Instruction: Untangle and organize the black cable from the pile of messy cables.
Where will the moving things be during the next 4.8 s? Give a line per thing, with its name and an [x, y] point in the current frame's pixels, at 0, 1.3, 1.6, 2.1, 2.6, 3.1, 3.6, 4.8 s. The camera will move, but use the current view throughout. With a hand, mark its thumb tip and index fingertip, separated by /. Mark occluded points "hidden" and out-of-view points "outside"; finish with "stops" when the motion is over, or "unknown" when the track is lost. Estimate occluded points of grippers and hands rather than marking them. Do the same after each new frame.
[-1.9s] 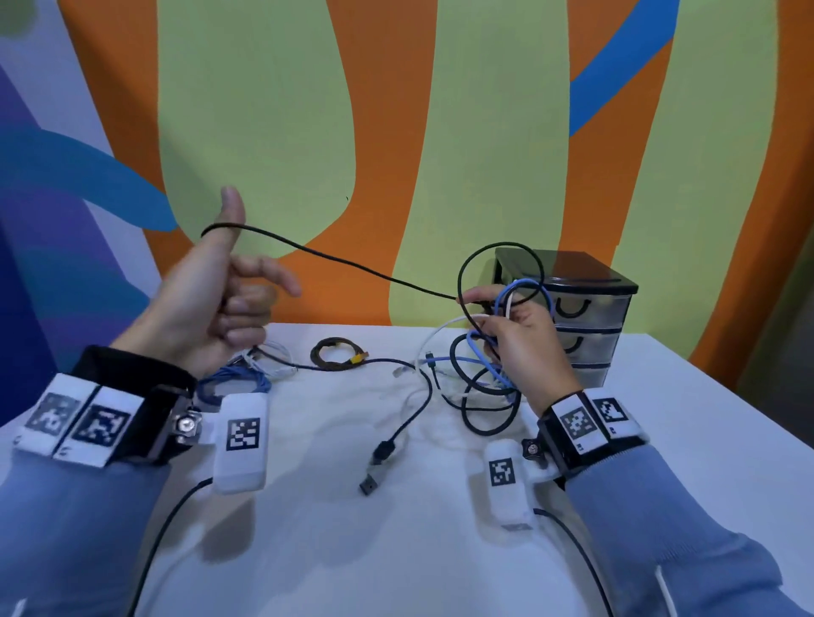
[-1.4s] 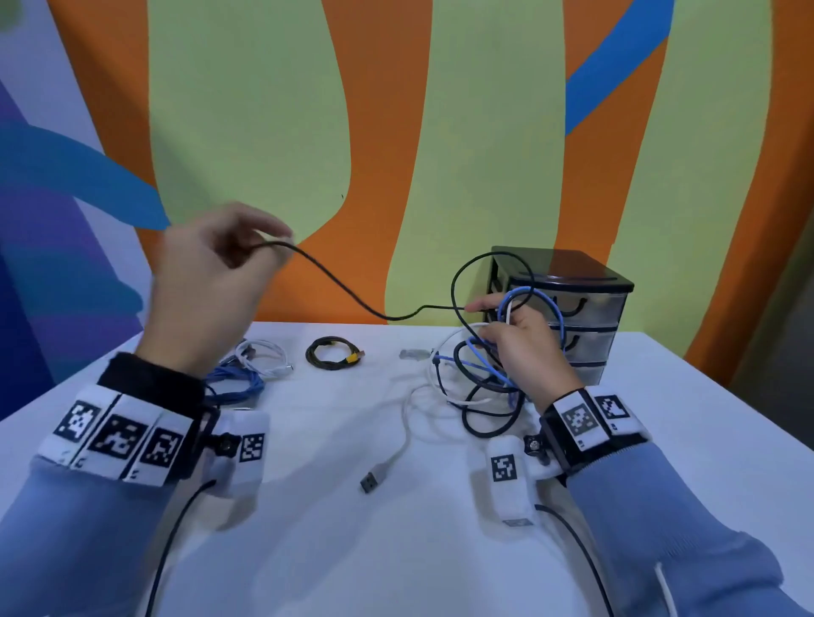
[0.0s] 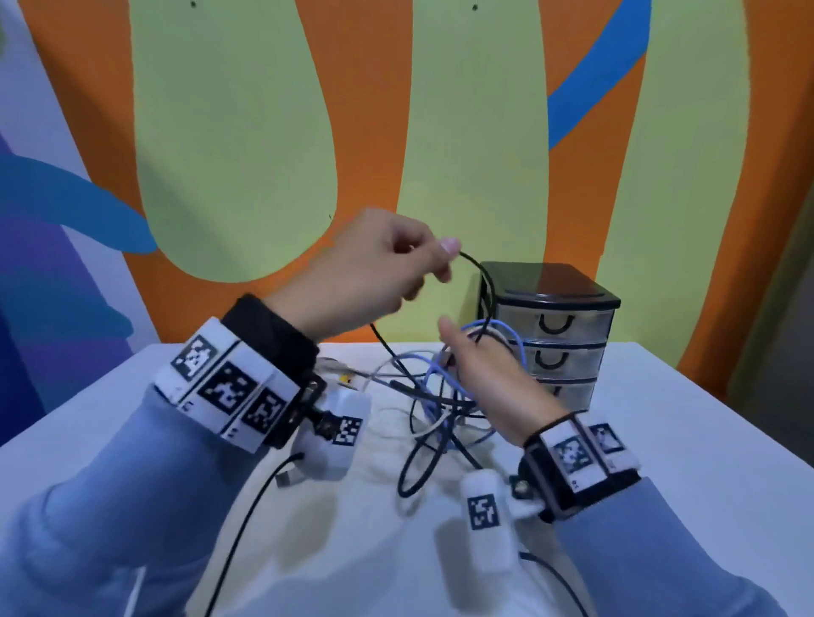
thin black USB cable: [481, 270] [357, 255] [363, 300] [402, 360] [397, 379] [277, 293] [342, 366] [341, 294]
tangled blue and black cables: [445, 401] [407, 399] [406, 414] [420, 402] [428, 385] [434, 388] [418, 406] [423, 417]
white cable: [413, 375] [394, 406] [389, 421] [416, 418] [434, 410] [400, 427] [406, 432] [391, 452]
left hand: [451, 243]/[439, 286] [251, 187]/[274, 219] [271, 195]/[301, 259] [401, 313]/[424, 323] [391, 332]/[381, 347] [88, 200]/[112, 203] [354, 290]/[353, 278] [237, 268]/[259, 264]
right hand: [436, 314]/[442, 373] [440, 362]/[435, 361] [436, 353]/[440, 361] [441, 331]/[445, 339] [469, 315]/[456, 298] [463, 368]/[465, 371] [432, 352]/[451, 364] [433, 382]/[426, 384]

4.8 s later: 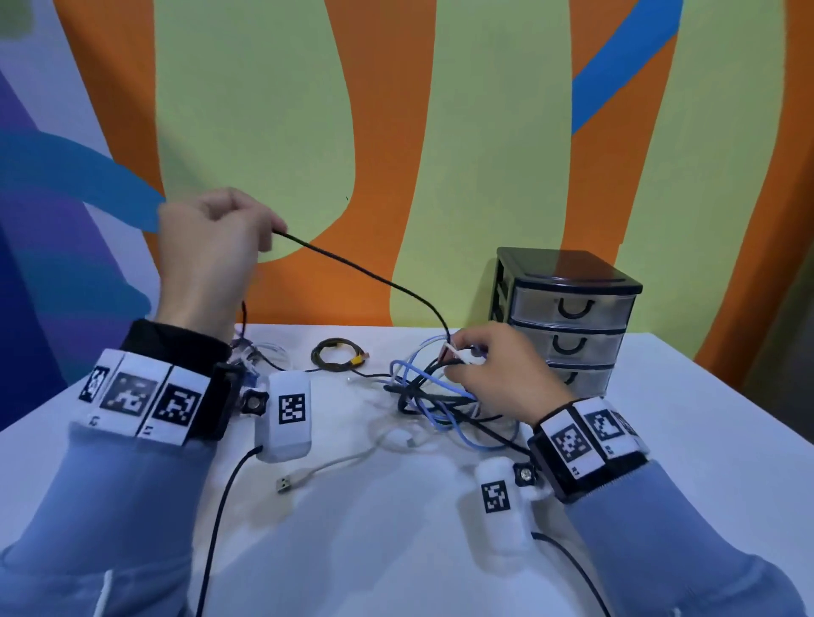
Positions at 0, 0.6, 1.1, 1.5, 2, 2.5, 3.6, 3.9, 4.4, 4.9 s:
thin black USB cable: [362, 270] [477, 455] [431, 277] [337, 263] [402, 349] [381, 388] [336, 335] [384, 419] [398, 268] [379, 307]
tangled blue and black cables: [439, 397] [476, 418] [443, 411] [464, 413] [481, 406] [486, 388] [443, 392] [444, 381] [439, 362] [453, 333]
white cable: [407, 430] [434, 442] [423, 444] [413, 446] [472, 422] [480, 375] [433, 392] [434, 362] [428, 348] [440, 336]
left hand: [262, 241]/[284, 237] [507, 393]/[471, 404] [410, 222]/[410, 249] [259, 164]/[272, 186] [376, 359]/[390, 346] [433, 343]/[431, 373] [342, 274]/[344, 288] [420, 373]/[429, 361] [377, 241]/[377, 253] [355, 264]/[365, 260]
right hand: [450, 363]/[443, 365] [485, 357]/[467, 350] [408, 335]/[419, 347] [444, 382]/[459, 359] [495, 336]/[471, 331] [507, 326]/[469, 294] [435, 386]/[436, 341] [430, 375]/[432, 304] [455, 380]/[441, 330] [469, 321]/[481, 301]

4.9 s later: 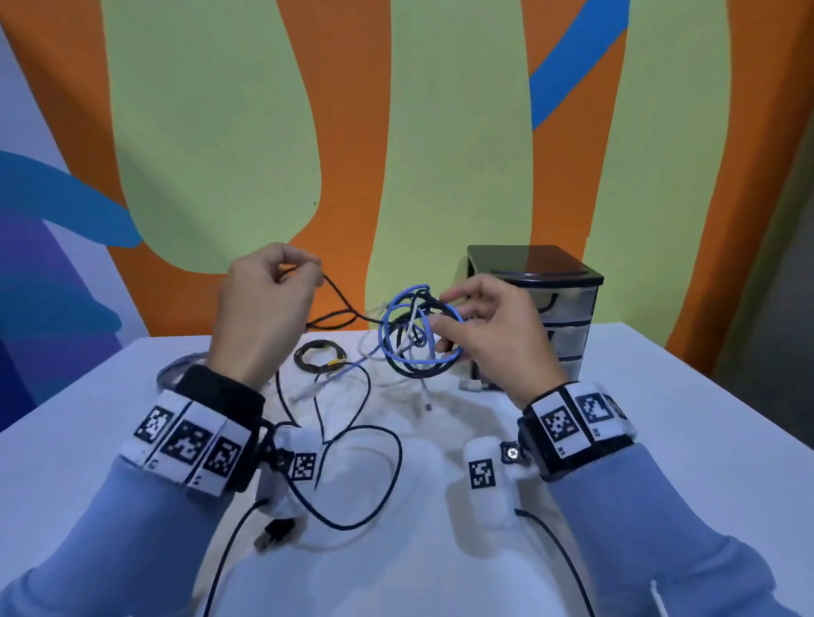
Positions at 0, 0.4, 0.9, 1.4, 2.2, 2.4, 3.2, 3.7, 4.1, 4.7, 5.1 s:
thin black USB cable: [343, 312] [343, 424] [355, 429] [350, 429] [340, 420] [338, 426] [327, 417] [322, 406] [332, 402] [271, 214] [291, 196]
tangled blue and black cables: [420, 333] [427, 344] [405, 364] [407, 361] [421, 348] [414, 344] [423, 327] [423, 345] [425, 366] [429, 376] [392, 405]
white cable: [407, 337] [413, 339] [404, 372] [394, 366] [409, 381] [400, 380] [345, 307] [305, 266] [328, 326] [369, 347] [303, 360]
left hand: [316, 270]/[326, 266] [407, 314]/[391, 356] [415, 333]/[391, 347] [401, 320]/[396, 337] [372, 295]/[378, 331] [388, 350]/[359, 375] [324, 345]/[325, 344] [235, 234]/[256, 244] [340, 340]/[348, 291] [168, 179]/[186, 198] [202, 172]/[227, 197]
right hand: [435, 321]/[446, 300] [446, 313]/[431, 301] [411, 327]/[410, 316] [421, 333]/[413, 318] [453, 321]/[437, 310] [450, 320]/[435, 308] [459, 313]/[462, 242] [459, 358]/[454, 290] [457, 365]/[433, 318] [460, 368]/[435, 337] [387, 331]/[382, 277]

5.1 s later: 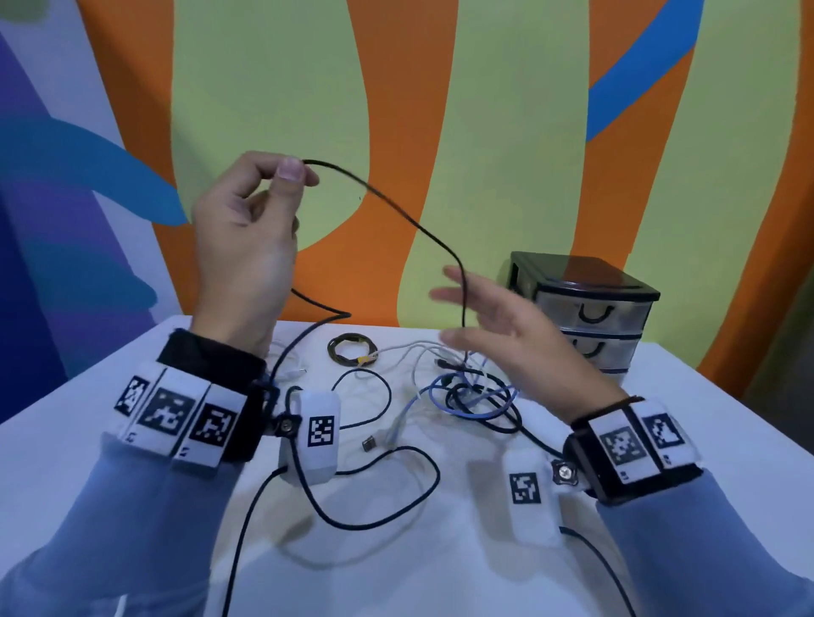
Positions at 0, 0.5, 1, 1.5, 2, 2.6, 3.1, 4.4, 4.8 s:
thin black USB cable: [369, 188] [418, 216] [364, 411] [462, 269] [444, 281] [432, 330] [473, 292] [513, 282] [472, 307]
left hand: [289, 158]/[307, 184] [355, 242]/[357, 258] [445, 320]/[439, 323] [436, 299]/[436, 324] [393, 245]/[391, 289] [410, 283]/[384, 289] [450, 391]/[451, 376] [498, 385]/[492, 388] [387, 253]/[380, 257]
right hand: [444, 331]/[440, 276] [519, 202]/[477, 227] [433, 254]/[413, 267] [461, 218]/[422, 213] [472, 251]/[424, 249] [441, 290]/[422, 319] [479, 274]/[461, 266] [522, 257]/[500, 248] [491, 265]/[484, 297]

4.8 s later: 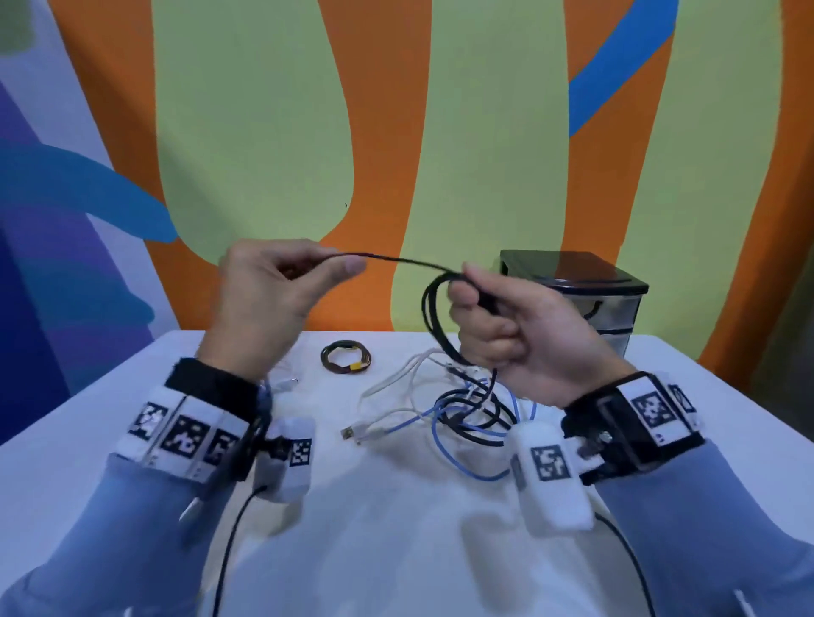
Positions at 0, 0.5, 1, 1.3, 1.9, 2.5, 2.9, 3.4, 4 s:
thin black USB cable: [448, 312] [443, 343] [422, 346] [440, 317] [444, 319] [437, 330] [429, 320] [444, 324] [453, 332]
left hand: [361, 262]/[354, 266] [409, 311]/[413, 308] [404, 296]/[411, 288] [406, 301]/[433, 288] [426, 316]/[436, 280] [435, 346]/[431, 280] [408, 320]/[401, 317] [430, 333]/[423, 328] [432, 326]/[443, 329]
right hand: [464, 268]/[456, 301] [432, 320]/[413, 353] [434, 296]/[445, 326] [460, 267]/[438, 298] [458, 271]/[451, 284] [451, 286]/[433, 300] [449, 283]/[425, 287] [464, 283]/[461, 313] [468, 287]/[462, 321]

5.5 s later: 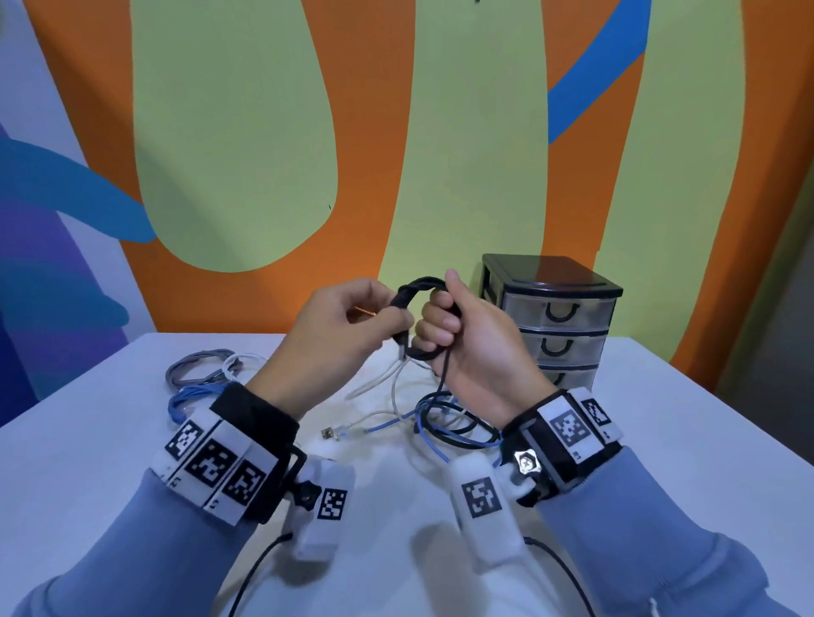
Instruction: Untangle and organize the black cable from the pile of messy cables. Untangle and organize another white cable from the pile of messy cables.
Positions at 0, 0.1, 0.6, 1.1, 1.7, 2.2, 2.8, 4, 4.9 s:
thin black USB cable: [424, 317] [443, 299] [478, 275] [466, 285] [422, 314] [393, 316] [326, 286] hidden [282, 366]
tangled blue and black cables: [455, 424] [455, 424] [455, 424] [455, 424] [455, 424] [455, 424] [455, 424] [428, 413] [474, 405]
white cable: [388, 385] [388, 385] [388, 385] [388, 385] [388, 385] [388, 385] [388, 385] [434, 323] [450, 261]
left hand: [419, 313]/[401, 317] [442, 329]/[427, 311] [396, 368]/[408, 370] [401, 323]/[402, 326] [420, 311]/[419, 307] [384, 299]/[376, 263] [303, 280]/[299, 265] [413, 268]/[396, 274] [332, 250]/[304, 278]
right hand: [453, 273]/[448, 305] [473, 265]/[464, 292] [519, 244]/[506, 267] [500, 252]/[492, 275] [451, 269]/[445, 303] [427, 275]/[402, 275] [394, 367]/[404, 353] [454, 311]/[438, 300] [512, 250]/[518, 294]

